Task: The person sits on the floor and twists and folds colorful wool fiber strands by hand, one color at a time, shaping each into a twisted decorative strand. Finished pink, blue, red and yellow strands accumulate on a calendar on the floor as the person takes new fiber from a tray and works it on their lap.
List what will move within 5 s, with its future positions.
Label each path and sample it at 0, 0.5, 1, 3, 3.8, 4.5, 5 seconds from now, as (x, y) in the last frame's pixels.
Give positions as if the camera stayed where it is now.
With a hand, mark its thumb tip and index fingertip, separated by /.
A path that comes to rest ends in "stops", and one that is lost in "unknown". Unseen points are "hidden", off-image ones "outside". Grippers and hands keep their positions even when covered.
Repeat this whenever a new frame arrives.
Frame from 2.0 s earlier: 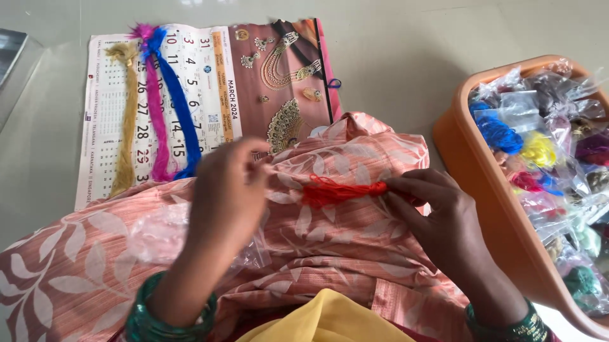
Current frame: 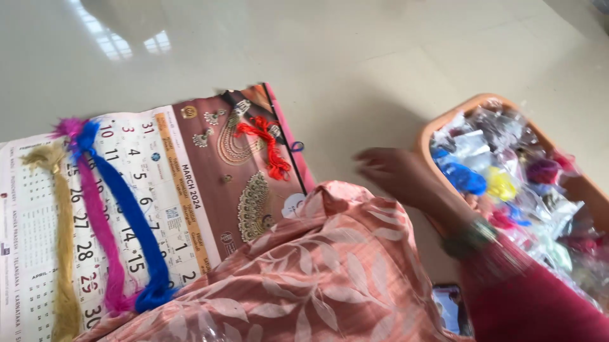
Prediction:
empty clear plastic bag: (205, 330) (205, 330) (236, 326) hidden hidden hidden hidden
yellow fiber strand: (501, 183) (501, 183) (501, 183) (501, 183) (383, 209) (225, 244) (159, 292)
clear bag of blue fiber: (464, 179) (464, 179) (464, 179) (464, 179) (322, 228) (232, 259) (236, 325)
right hand: (360, 169)/(359, 158) (343, 310)/(333, 280) outside (531, 202)/(533, 202) unknown

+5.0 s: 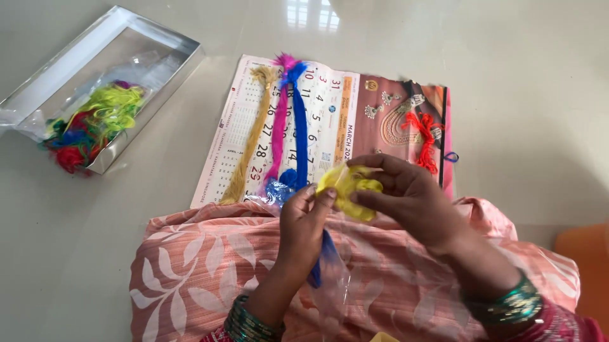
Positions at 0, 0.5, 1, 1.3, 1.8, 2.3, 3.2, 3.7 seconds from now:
yellow fiber strand: (348, 190) (502, 183) (458, 240) (423, 260) (503, 233) (470, 270) (467, 295) (466, 310)
clear bag of blue fiber: (325, 266) (299, 266) (293, 316) outside outside outside outside outside
left hand: (328, 188)/(333, 202) (332, 214)/(340, 226) (307, 281)/(290, 261) outside (78, 289)/(73, 288) (151, 279)/(154, 279) (54, 236)/(70, 211) (50, 262)/(91, 244)
right hand: (361, 193)/(355, 164) (532, 186)/(525, 163) (510, 255)/(493, 223) (475, 275)/(458, 238) (555, 242)/(549, 213) (480, 243)/(461, 233) (373, 312)/(384, 296) (472, 269)/(463, 252)

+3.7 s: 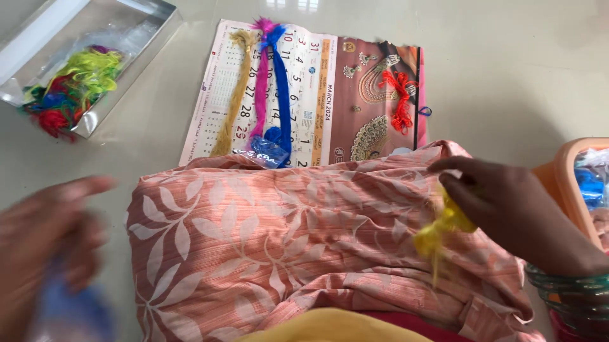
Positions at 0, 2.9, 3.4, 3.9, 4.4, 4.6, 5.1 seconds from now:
yellow fiber strand: (443, 224) (411, 234) (399, 216) (354, 196) (356, 217) (361, 212) (382, 204)
clear bag of blue fiber: (69, 309) (337, 217) stops
left hand: (74, 196)/(106, 186) (248, 284)/(253, 260) (376, 224)/(380, 193) (335, 203)/(343, 187) (330, 222)/(337, 210) (331, 214)/(339, 204) (360, 217)/(364, 189)
right hand: (445, 184)/(439, 173) (417, 245)/(403, 222) (405, 234)/(409, 215) (387, 212)/(383, 195) (389, 209)/(376, 194) (396, 202)/(383, 184) (404, 211)/(394, 191)

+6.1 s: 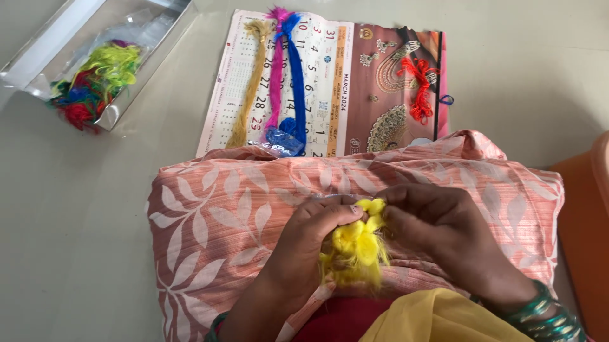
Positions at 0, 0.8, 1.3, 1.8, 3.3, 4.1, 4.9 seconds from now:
yellow fiber strand: (358, 239) (368, 219) (358, 220) (343, 225) (354, 151) (343, 162) (352, 163)
left hand: (354, 209)/(368, 211) (341, 227)/(363, 206) (333, 221)/(351, 201) (326, 213)/(339, 196) (348, 160)/(343, 140) (328, 149)/(332, 137) (346, 155)/(356, 157)
right hand: (391, 217)/(375, 204) (410, 196)/(396, 186) (395, 218)/(384, 200) (395, 217)/(380, 199) (368, 162)/(364, 133) (354, 164)/(349, 142) (368, 155)/(357, 128)

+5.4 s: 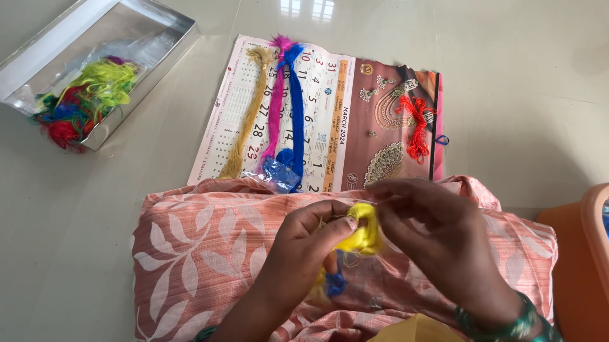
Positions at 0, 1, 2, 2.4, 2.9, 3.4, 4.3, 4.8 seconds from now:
yellow fiber strand: (360, 231) (358, 247) (346, 242) (344, 241) (358, 233) (363, 241) (346, 232) (362, 232)
left hand: (349, 223)/(360, 223) (354, 243)/(352, 235) (334, 228)/(336, 207) (331, 223)/(339, 208) (339, 231)/(353, 231) (347, 230)/(363, 225) (303, 212)/(318, 221) (342, 229)/(354, 222)
right hand: (384, 216)/(375, 196) (384, 241)/(380, 227) (374, 260)/(373, 192) (405, 220)/(379, 210) (398, 222)/(383, 200) (409, 208)/(403, 186) (432, 215)/(416, 209) (388, 226)/(376, 191)

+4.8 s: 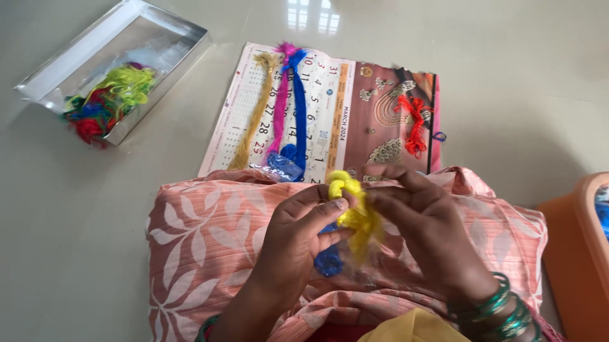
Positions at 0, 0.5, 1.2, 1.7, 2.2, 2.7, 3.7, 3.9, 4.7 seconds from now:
yellow fiber strand: (354, 207) (369, 210) (399, 225) (369, 219) (324, 231) (252, 243) (367, 222) (363, 230) (358, 220)
left hand: (335, 204)/(347, 198) (337, 222)/(346, 221) (339, 230)/(340, 237) (330, 229)/(335, 227) (251, 230)/(259, 232) (183, 244)/(177, 229) (349, 217)/(352, 209) (346, 224)/(347, 217) (347, 229)/(343, 220)
right hand: (378, 201)/(367, 173) (403, 218)/(386, 184) (482, 223)/(476, 210) (380, 228)/(375, 201) (360, 227)/(348, 224) (282, 272)/(273, 245) (374, 218)/(362, 214) (374, 218)/(359, 221) (378, 219)/(366, 208)

